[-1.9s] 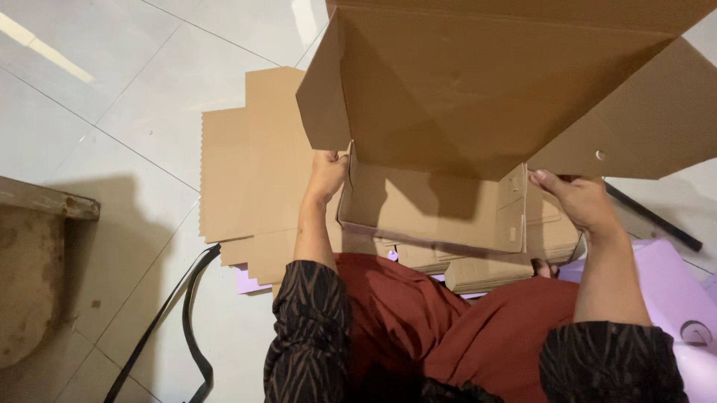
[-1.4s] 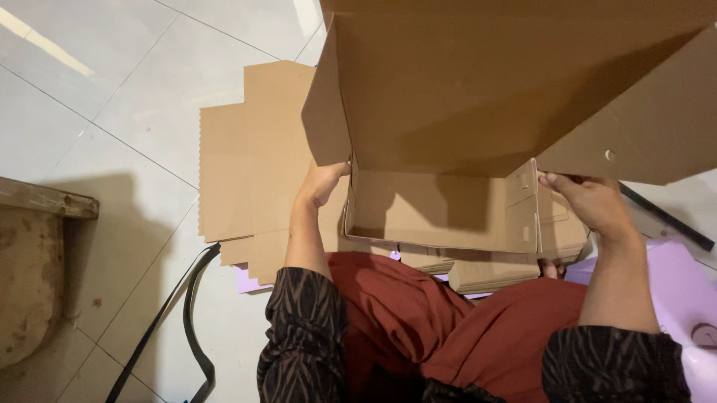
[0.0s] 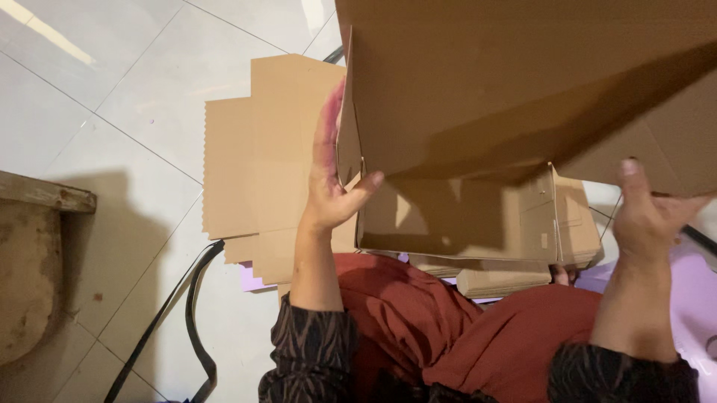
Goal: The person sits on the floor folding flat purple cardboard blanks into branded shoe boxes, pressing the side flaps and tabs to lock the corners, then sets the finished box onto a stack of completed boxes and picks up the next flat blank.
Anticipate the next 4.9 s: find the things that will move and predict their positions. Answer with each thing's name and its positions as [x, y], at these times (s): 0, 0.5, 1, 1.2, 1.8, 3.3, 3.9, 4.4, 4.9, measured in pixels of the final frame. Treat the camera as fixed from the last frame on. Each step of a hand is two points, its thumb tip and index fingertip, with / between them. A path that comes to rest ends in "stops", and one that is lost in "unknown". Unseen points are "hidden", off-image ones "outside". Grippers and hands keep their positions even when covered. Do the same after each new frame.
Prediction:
purple cardboard shoe box: [482, 129] [487, 141] [489, 141] [490, 140] [488, 139] [509, 178] [513, 187] [513, 170] [515, 158]
left hand: [378, 172]/[333, 100] [368, 163]/[382, 151] [374, 182]/[390, 137] [377, 169]/[383, 125] [371, 157]/[370, 111] [373, 182]/[386, 140] [386, 193]/[398, 147] [390, 193]/[395, 132] [408, 222]/[404, 126]
right hand: [634, 169]/[701, 147] [671, 184]/[679, 176] [678, 192]/[676, 212] [682, 195]/[679, 213] [701, 202]/[691, 218] outside outside outside outside

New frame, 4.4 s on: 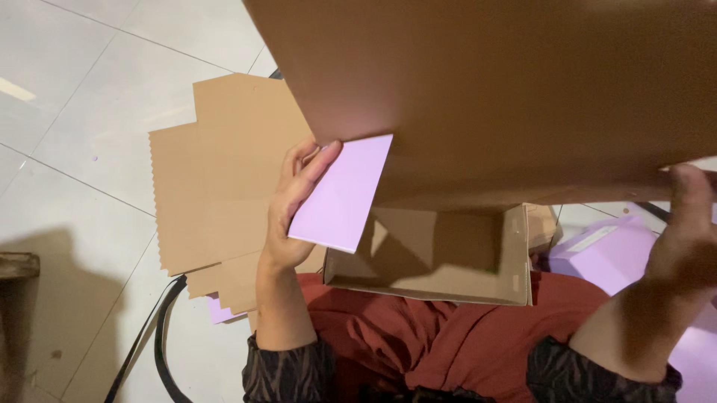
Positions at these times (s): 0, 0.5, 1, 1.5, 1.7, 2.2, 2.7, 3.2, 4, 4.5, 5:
purple cardboard shoe box: [459, 174] [458, 162] [455, 164] [459, 166] [464, 166] [466, 166] [463, 170] [466, 172] [480, 197] [506, 239] [476, 251]
left hand: [339, 213]/[336, 151] [357, 243]/[345, 143] [321, 221]/[338, 134] [374, 224]/[356, 146] [376, 229]/[362, 149] [382, 226]/[365, 147] [379, 229]/[367, 153] [378, 228]/[322, 127] [352, 145]/[334, 143] [377, 125]/[364, 117] [363, 175]/[358, 158]
right hand: [689, 180]/[679, 177] [662, 186]/[659, 168] [668, 187]/[686, 153] [590, 213]/[569, 182] [596, 211]/[567, 167] [604, 188]/[587, 175] [598, 188]/[619, 108] [608, 183]/[612, 121] [621, 137]/[618, 102] [599, 163]/[595, 142] [511, 188]/[521, 149]

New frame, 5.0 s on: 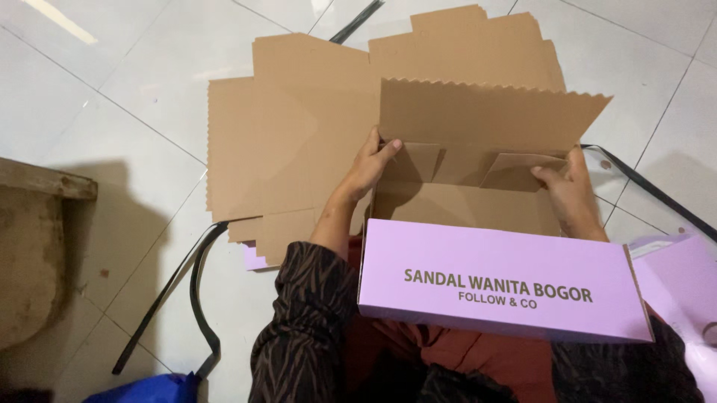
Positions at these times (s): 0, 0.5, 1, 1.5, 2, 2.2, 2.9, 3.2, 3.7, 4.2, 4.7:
purple cardboard shoe box: [493, 224] [489, 218] [494, 229] [495, 236] [498, 235] [496, 239] [507, 126] [481, 109] [467, 94] [485, 96] [472, 106]
left hand: [399, 140]/[396, 125] [395, 140]/[391, 106] [397, 148]/[394, 147] [407, 159]/[397, 149] [411, 157]/[402, 133] [407, 151]/[399, 135] [406, 137]/[397, 145] [382, 115]/[383, 111] [388, 108]/[338, 70] [376, 121]/[370, 103] [368, 118]/[368, 107]
right hand: [537, 169]/[554, 135] [532, 155]/[562, 127] [539, 154]/[554, 161] [562, 171]/[547, 166] [540, 175]/[547, 158] [533, 168]/[544, 159] [613, 166]/[629, 164] [568, 133]/[564, 143] [522, 132]/[546, 106] [553, 119]/[569, 100] [520, 148]/[550, 128]

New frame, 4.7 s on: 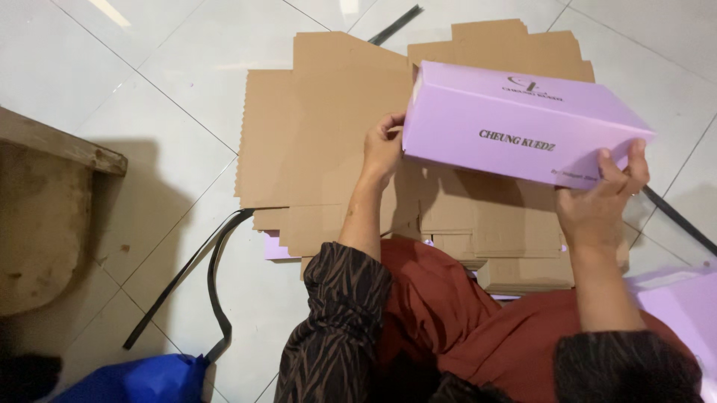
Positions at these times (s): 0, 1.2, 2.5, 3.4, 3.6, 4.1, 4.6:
purple cardboard shoe box: [521, 125] [540, 129] [543, 154] [533, 131] [539, 130] [521, 144] [514, 146]
left hand: [410, 127]/[410, 115] [419, 164]/[416, 120] [425, 142]/[476, 111] [499, 157]/[571, 80] [512, 156]/[587, 80] [492, 164]/[558, 135] [490, 164]/[543, 148]
right hand: [565, 173]/[604, 156] [634, 149]/[640, 144] [614, 196]/[629, 180] [559, 189]/[579, 166] [566, 189]/[579, 174] [575, 191]/[584, 180] [580, 211]/[578, 196]

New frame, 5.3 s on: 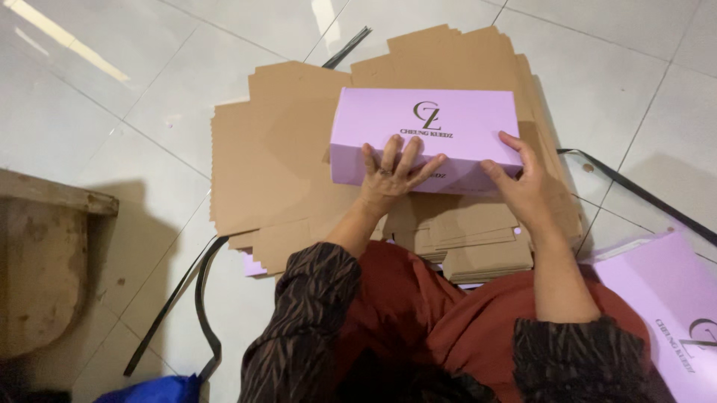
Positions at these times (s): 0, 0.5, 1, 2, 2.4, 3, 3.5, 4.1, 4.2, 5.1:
purple cardboard shoe box: [426, 137] [413, 139] [427, 124] [437, 127] [424, 131] [418, 132] [426, 130] [415, 127] [415, 127] [415, 133]
left hand: [425, 162]/[443, 156] [342, 179]/[322, 140] [361, 152]/[341, 130] [382, 171]/[373, 149] [367, 161]/[361, 145] [352, 158]/[350, 152] [359, 141]/[322, 112] [371, 136]/[363, 130] [369, 135]/[361, 130] [375, 154]/[361, 130]
right hand: [480, 163]/[498, 132] [493, 152]/[510, 131] [535, 126]/[538, 113] [581, 134]/[583, 125] [538, 140]/[545, 125] [478, 174]/[505, 145] [477, 175]/[503, 145] [470, 179]/[496, 150] [469, 180]/[494, 149] [475, 184]/[494, 159]

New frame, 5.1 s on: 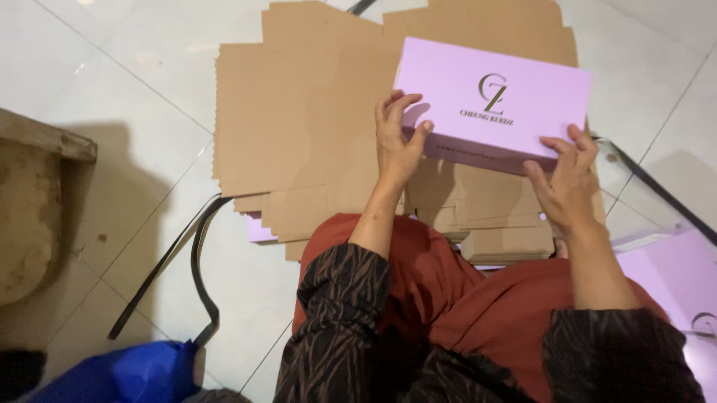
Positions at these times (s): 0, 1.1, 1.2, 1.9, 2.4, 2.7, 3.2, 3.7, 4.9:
purple cardboard shoe box: [491, 106] [712, 98] outside [712, 195] [669, 202] stops
flat cardboard box blank: [353, 101] [353, 101] [353, 101] [353, 101] [436, 83] [424, 82] [420, 77] [418, 73] [457, 47]
left hand: [430, 125]/[419, 95] [414, 113]/[406, 100] [420, 116]/[413, 103] [443, 157]/[420, 123] [451, 209]/[476, 167] [449, 201]/[473, 167] [454, 186]/[469, 164] [464, 162]/[449, 168] [501, 182]/[489, 193]
right hand: [527, 168]/[550, 143] outside outside [684, 204]/outside [505, 223]/[497, 158] [503, 220]/[495, 161] [506, 203]/[506, 172] [504, 145]/[523, 127] [516, 131]/[544, 123]

